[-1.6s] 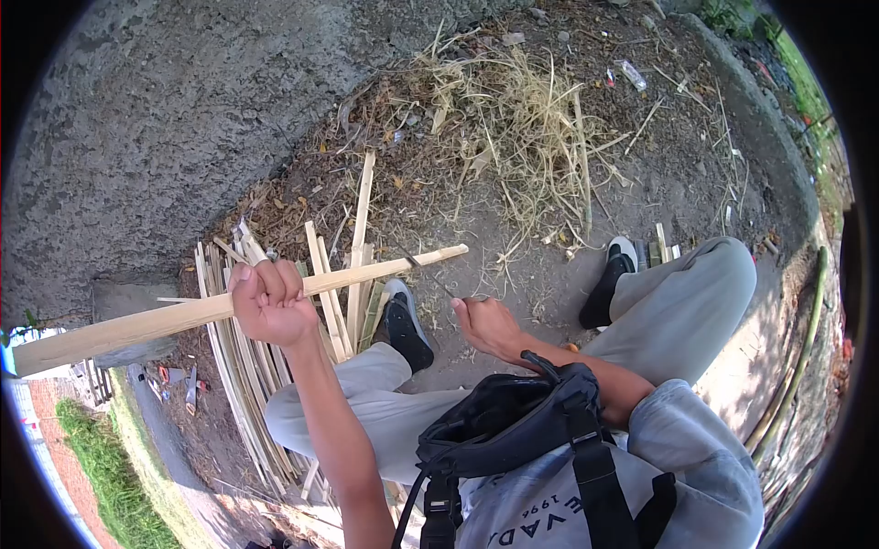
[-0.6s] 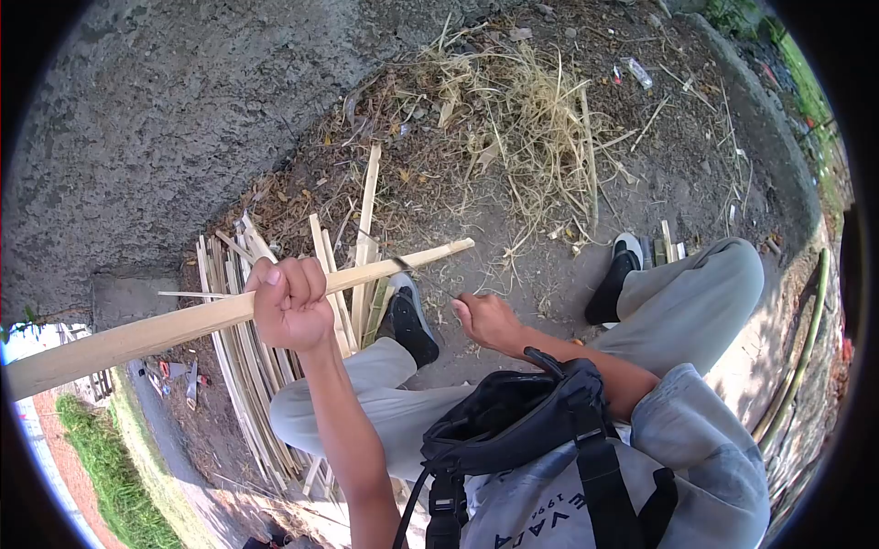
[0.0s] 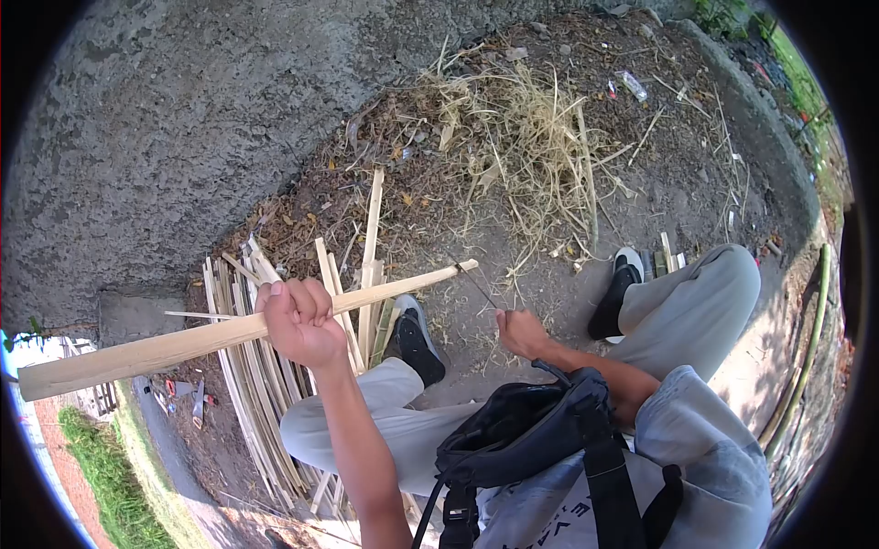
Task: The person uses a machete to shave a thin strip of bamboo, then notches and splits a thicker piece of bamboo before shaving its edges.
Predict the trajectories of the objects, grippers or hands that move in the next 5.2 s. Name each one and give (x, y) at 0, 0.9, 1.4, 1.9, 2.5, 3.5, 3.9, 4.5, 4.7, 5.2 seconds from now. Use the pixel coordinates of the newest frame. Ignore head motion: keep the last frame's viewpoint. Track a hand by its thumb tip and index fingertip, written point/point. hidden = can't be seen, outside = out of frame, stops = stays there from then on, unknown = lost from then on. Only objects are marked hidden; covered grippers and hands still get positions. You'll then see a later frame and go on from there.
long flat bamboo strip: (341, 302) (363, 288) (351, 301) (341, 304) (316, 307) (308, 322) (315, 331) (314, 320) (319, 319) (311, 320)
machete with wooden handle: (478, 287) (446, 275) (476, 281) (467, 275) (435, 292) (453, 290) (394, 306) (478, 278) (438, 293) (456, 288)
left hand: (273, 284)/(286, 315) (272, 252)/(317, 301) (256, 275)/(301, 316) (250, 278)/(294, 309) (234, 290)/(271, 322) (224, 311)/(263, 337) (235, 320)/(273, 345) (235, 313)/(268, 336) (240, 309)/(276, 335) (237, 306)/(271, 328)
right hand: (495, 312)/(503, 323) (480, 316)/(484, 321) (487, 304)/(496, 318) (488, 302)/(497, 321) (464, 320)/(476, 336) (477, 311)/(487, 327) (427, 327)/(445, 341) (496, 300)/(506, 314) (460, 312)/(469, 325) (479, 313)/(492, 327)

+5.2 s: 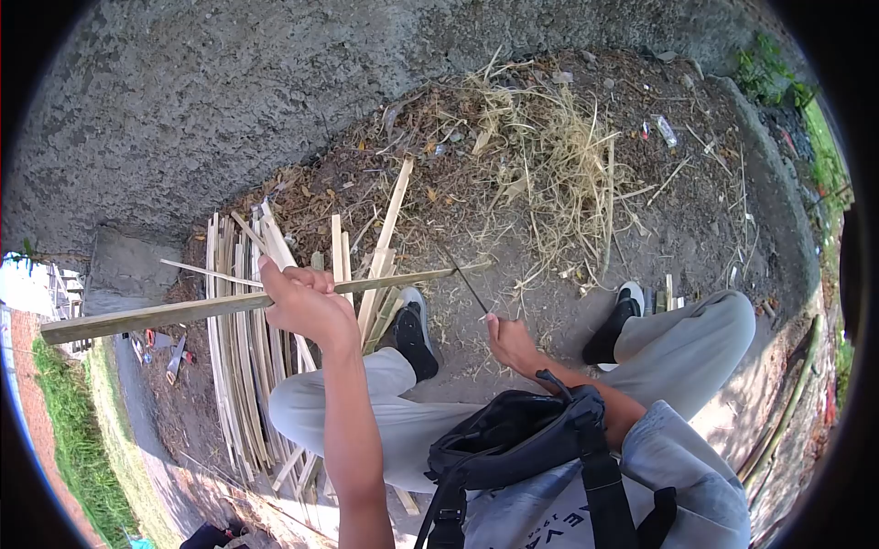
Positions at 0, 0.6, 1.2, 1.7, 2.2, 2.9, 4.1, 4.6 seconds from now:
long flat bamboo strip: (341, 288) (343, 288) (361, 284) (340, 295) (326, 295) (333, 284) (331, 288) (364, 279)
machete with wooden handle: (471, 288) (503, 285) (462, 278) (450, 290) (491, 302) (471, 293) (482, 282) (451, 288)
left hand: (264, 259)/(296, 288) (270, 259)/(295, 298) (285, 253)/(308, 292) (263, 273)/(289, 303) (256, 272)/(279, 297) (263, 256)/(285, 280) (260, 263)/(282, 300) (315, 251)/(322, 291)
right hand: (490, 316)/(497, 333) (514, 305)/(519, 329) (482, 309)/(489, 330) (473, 312)/(483, 323) (492, 317)/(503, 331) (489, 316)/(497, 332) (495, 307)/(507, 329) (468, 310)/(478, 321)

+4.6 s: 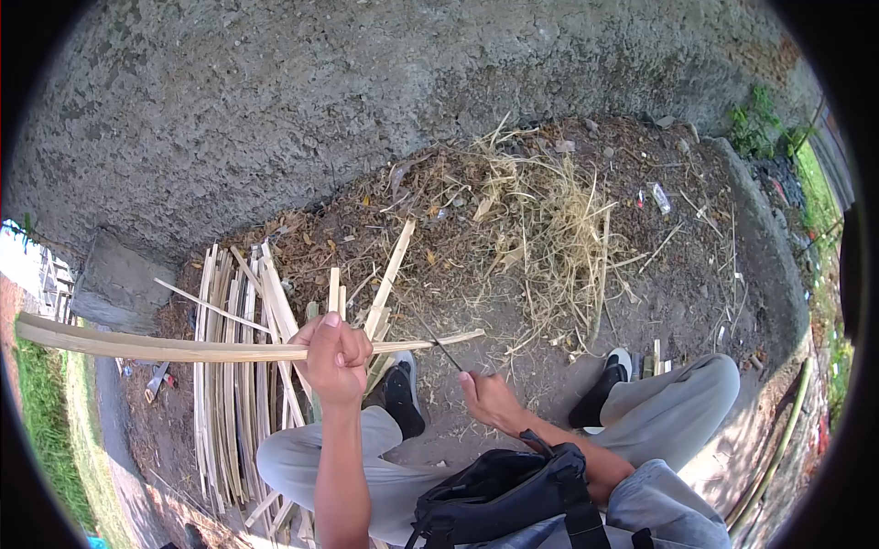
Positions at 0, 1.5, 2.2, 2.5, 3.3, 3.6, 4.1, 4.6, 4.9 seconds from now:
long flat bamboo strip: (374, 347) (387, 364) (413, 370) (417, 377) (415, 379) (419, 377) (412, 375) (418, 369) (390, 365)
machete with wooden handle: (446, 354) (411, 349) (480, 341) (476, 340) (452, 357) (449, 359) (459, 343) (479, 339) (481, 344)
left hand: (328, 316)/(331, 354) (314, 332)/(339, 377) (341, 337)/(365, 382) (353, 355)/(366, 395) (358, 367)/(363, 404) (373, 372)/(367, 407) (349, 357)/(359, 397) (343, 336)/(365, 380) (317, 337)/(341, 377)
right hand: (463, 376)/(470, 386) (445, 380)/(452, 394) (491, 364)/(494, 383) (481, 363)/(485, 384) (464, 370)/(472, 385) (462, 372)/(468, 386) (471, 364)/(472, 382) (482, 368)/(483, 386) (485, 371)/(487, 390)

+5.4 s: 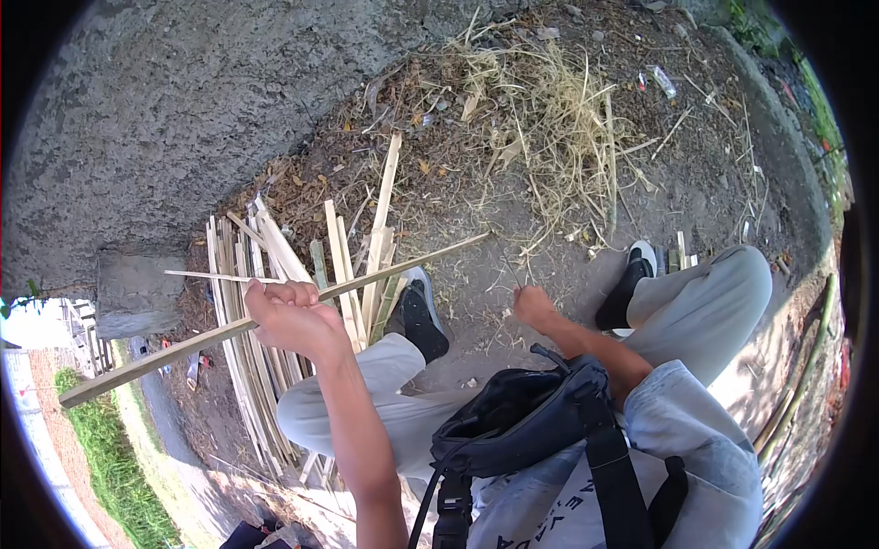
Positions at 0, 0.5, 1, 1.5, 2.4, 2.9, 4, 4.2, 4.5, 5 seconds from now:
long flat bamboo strip: (327, 294) (322, 299) (316, 296) (422, 232) (436, 251) (427, 270) (430, 286) (430, 284) (421, 272) (416, 278)
machete with wooden handle: (505, 270) (496, 253) (425, 250) (429, 215) (473, 222) (458, 230) (463, 229) (454, 234) (458, 222) (475, 260)
left hand: (250, 281)/(279, 309) (253, 296)/(268, 314) (237, 295)/(264, 301) (277, 202)/(344, 246) (348, 235)/(356, 289) (353, 271)/(345, 318) (362, 296)/(352, 332) (361, 297)/(354, 334) (346, 273)/(344, 319) (342, 281)/(340, 325)
right hand: (507, 285)/(516, 299) (511, 277)/(522, 295) (462, 282)/(480, 304) (492, 260)/(504, 299) (501, 260)/(507, 289) (489, 265)/(499, 296) (490, 267)/(497, 293) (484, 271)/(489, 291) (489, 262)/(498, 290) (487, 276)/(494, 295)

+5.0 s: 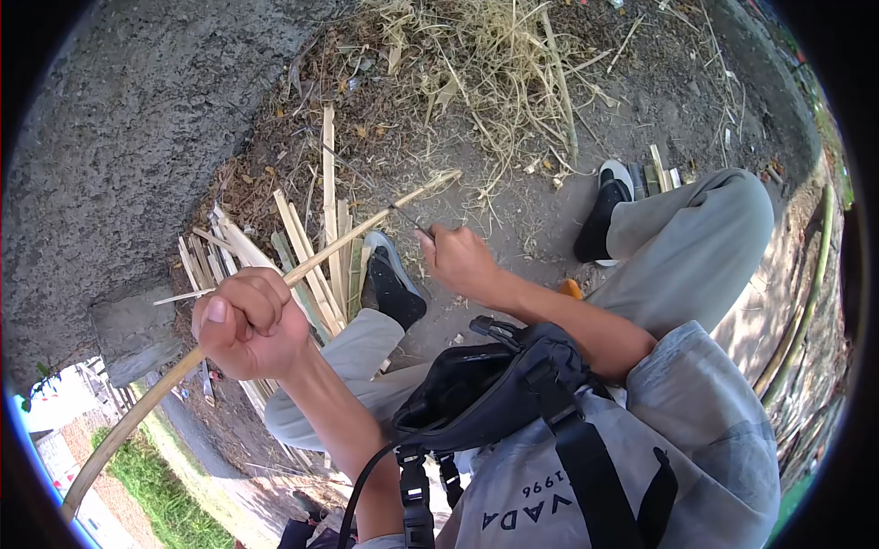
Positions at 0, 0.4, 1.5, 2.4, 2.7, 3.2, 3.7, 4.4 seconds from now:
long flat bamboo strip: (295, 274) (295, 270) (257, 324) (190, 311) (194, 264) (138, 163) (148, 169) (252, 284)
machete with wooden handle: (409, 220) (430, 206) (374, 246) (430, 172) (404, 144) (367, 118) (430, 132) (377, 234)
left hand: (213, 304)/(238, 339) (214, 296)/(240, 334) (182, 358)/(212, 386) (127, 343)/(128, 335) (165, 263)/(138, 261) (72, 146)/(80, 121) unknown
right hand: (423, 235)/(441, 252) (445, 223)/(457, 237) (406, 271)/(424, 277) (451, 197)/(476, 222) (449, 179)/(478, 220) (436, 158)/(477, 206) (453, 172)/(489, 217) (429, 241)/(450, 261)

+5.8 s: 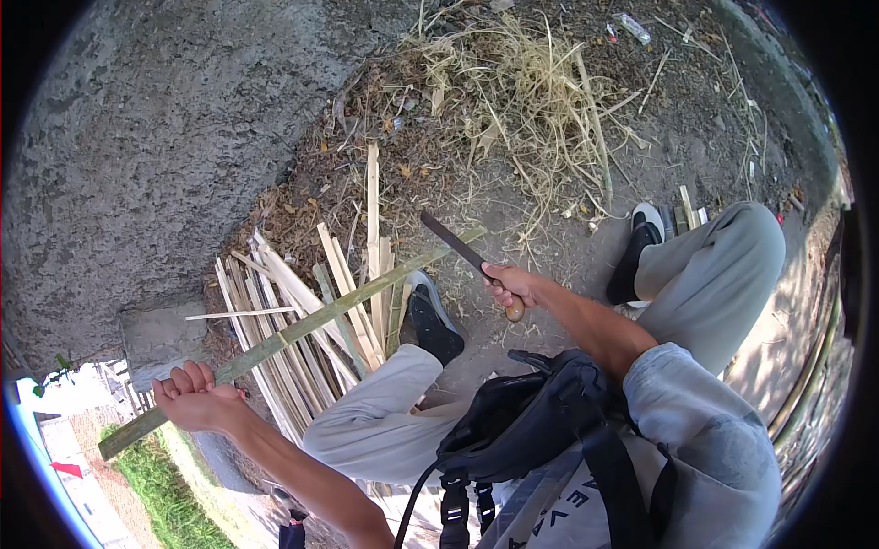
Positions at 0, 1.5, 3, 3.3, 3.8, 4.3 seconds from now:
machete with wooden handle: (466, 253) (468, 251) (465, 245) (445, 255) (478, 239) (464, 248)

